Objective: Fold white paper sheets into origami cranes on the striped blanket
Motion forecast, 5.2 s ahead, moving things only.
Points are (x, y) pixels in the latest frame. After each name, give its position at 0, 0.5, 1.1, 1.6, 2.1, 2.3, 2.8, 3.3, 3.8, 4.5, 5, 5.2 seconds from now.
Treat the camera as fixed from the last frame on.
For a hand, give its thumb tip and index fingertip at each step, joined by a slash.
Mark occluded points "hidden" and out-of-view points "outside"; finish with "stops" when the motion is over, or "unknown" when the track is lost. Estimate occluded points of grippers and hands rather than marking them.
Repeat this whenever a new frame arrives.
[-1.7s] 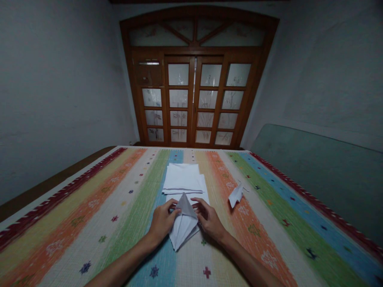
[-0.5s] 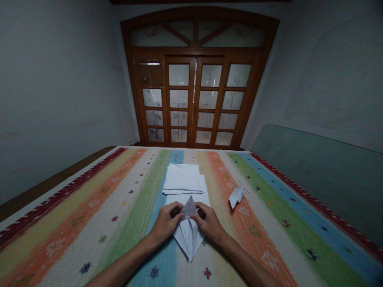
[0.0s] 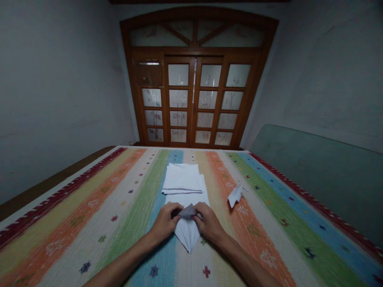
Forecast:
partly folded white origami paper: (188, 226) (188, 225) (188, 225) (188, 224) (189, 223) (189, 224) (190, 225) (188, 224) (189, 224) (189, 224) (191, 220) (192, 214)
left hand: (178, 217)/(185, 213) (172, 222)/(186, 220) (174, 226)/(189, 222) (174, 219)/(186, 217) (179, 218)/(186, 217) (178, 220)/(185, 220) (182, 220)/(184, 220) (180, 216)/(182, 212) (182, 218)/(186, 217) (183, 219)/(190, 216) (182, 213)/(185, 203) (184, 211)/(183, 201)
right hand: (195, 218)/(191, 215) (199, 219)/(189, 219) (199, 219)/(188, 218) (202, 220)/(195, 223) (201, 215)/(193, 214) (202, 216)/(195, 218) (198, 215)/(196, 218) (197, 214)/(196, 212) (195, 215)/(195, 215) (192, 219)/(194, 212) (194, 210)/(193, 205) (197, 204)/(196, 202)

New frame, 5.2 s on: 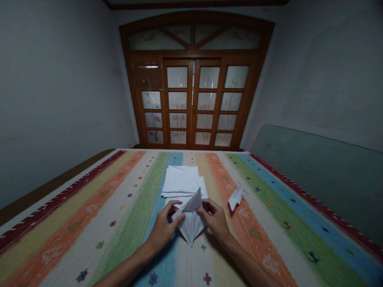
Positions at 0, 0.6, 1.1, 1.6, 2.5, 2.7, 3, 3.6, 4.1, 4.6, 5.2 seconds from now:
partly folded white origami paper: (192, 218) (191, 208) (190, 212) (191, 221) (192, 225) (193, 226) (195, 227) (192, 226) stops
left hand: (184, 215)/(182, 205) (176, 215)/(182, 210) (184, 225)/(189, 221) (178, 217)/(186, 212) (172, 225)/(187, 229) (175, 222)/(187, 228) (181, 219)/(190, 219) (186, 224)/(186, 225) (184, 232)/(191, 227) (190, 247)/(192, 227) (188, 243)/(185, 232)
right hand: (196, 207)/(195, 205) (193, 210)/(198, 203) (195, 212)/(202, 199) (204, 211)/(204, 195) (203, 223)/(195, 203) (204, 224)/(194, 211) (204, 225)/(194, 220) (202, 221)/(196, 222) (199, 222)/(194, 219) (198, 223)/(195, 223) (200, 233)/(193, 226)

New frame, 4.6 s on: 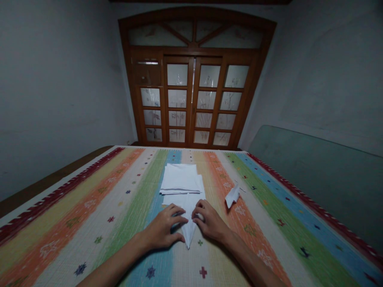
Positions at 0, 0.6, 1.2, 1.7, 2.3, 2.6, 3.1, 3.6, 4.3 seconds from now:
left hand: (187, 242)/(190, 223) (186, 238)/(183, 227) (185, 241)/(182, 230) (180, 229)/(182, 226) (177, 212)/(178, 213) (177, 210)/(179, 210) (182, 207)/(183, 204) (181, 211)/(183, 204) (181, 214)/(186, 213)
right hand: (196, 220)/(192, 219) (197, 229)/(191, 222) (198, 238)/(191, 225) (198, 223)/(195, 224) (197, 212)/(194, 209) (196, 210)/(193, 205) (197, 210)/(195, 194) (198, 207)/(194, 199) (195, 214)/(187, 213)

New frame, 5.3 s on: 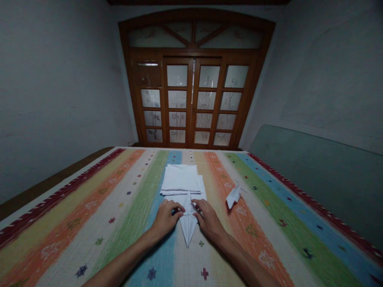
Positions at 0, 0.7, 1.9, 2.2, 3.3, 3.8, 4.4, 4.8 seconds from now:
left hand: (182, 214)/(184, 211) (180, 215)/(181, 207) (182, 214)/(183, 216) (179, 217)/(184, 218) (182, 224)/(184, 207) (180, 222)/(181, 214) (179, 220)/(182, 216) (177, 222)/(183, 217)
right hand: (197, 214)/(191, 202) (194, 215)/(192, 204) (195, 217)/(193, 219) (197, 218)/(190, 220) (192, 226)/(193, 210) (194, 223)/(193, 214) (193, 230)/(191, 220) (195, 215)/(194, 218)

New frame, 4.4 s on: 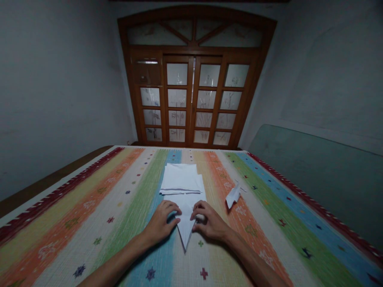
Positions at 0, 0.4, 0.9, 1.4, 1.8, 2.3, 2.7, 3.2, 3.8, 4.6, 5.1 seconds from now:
partly folded white origami paper: (186, 225) (187, 223) (186, 220) (186, 221) (186, 221) (185, 217) (185, 217) (186, 220) (186, 218) (187, 219) (190, 220)
left hand: (179, 219)/(182, 215) (176, 222)/(182, 216) (179, 214)/(179, 211) (178, 213)/(176, 211) (178, 213)/(178, 213) (181, 210)/(177, 206) (185, 213)/(178, 204) (187, 214)/(179, 204) (183, 210)/(181, 215) (180, 210)/(180, 209) (185, 214)/(184, 212)
right hand: (193, 230)/(191, 220) (194, 215)/(194, 218) (195, 215)/(192, 215) (195, 215)/(195, 212) (194, 216)/(194, 214) (191, 212)/(195, 205) (190, 211)/(195, 207) (187, 216)/(193, 197) (187, 215)/(188, 209) (189, 210)/(195, 204) (189, 211)/(193, 213)

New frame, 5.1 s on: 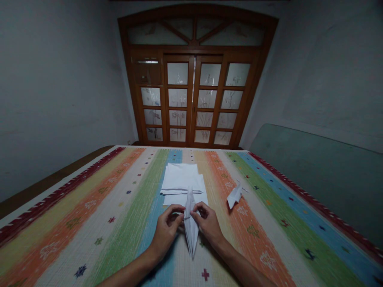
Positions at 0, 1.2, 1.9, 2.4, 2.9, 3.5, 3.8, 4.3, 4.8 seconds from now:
left hand: (186, 214)/(185, 212) (185, 214)/(174, 198) (187, 220)/(182, 221) (185, 216)/(182, 219) (185, 214)/(179, 208) (181, 221)/(185, 210) (183, 215)/(184, 210) (183, 211)/(180, 206) (183, 214)/(181, 205)
right hand: (190, 211)/(194, 214) (189, 213)/(188, 216) (189, 217)/(188, 215) (189, 216)/(188, 215) (190, 214)/(193, 207) (193, 212)/(193, 215) (196, 213)/(190, 213) (189, 214)/(193, 207) (188, 217)/(189, 208)

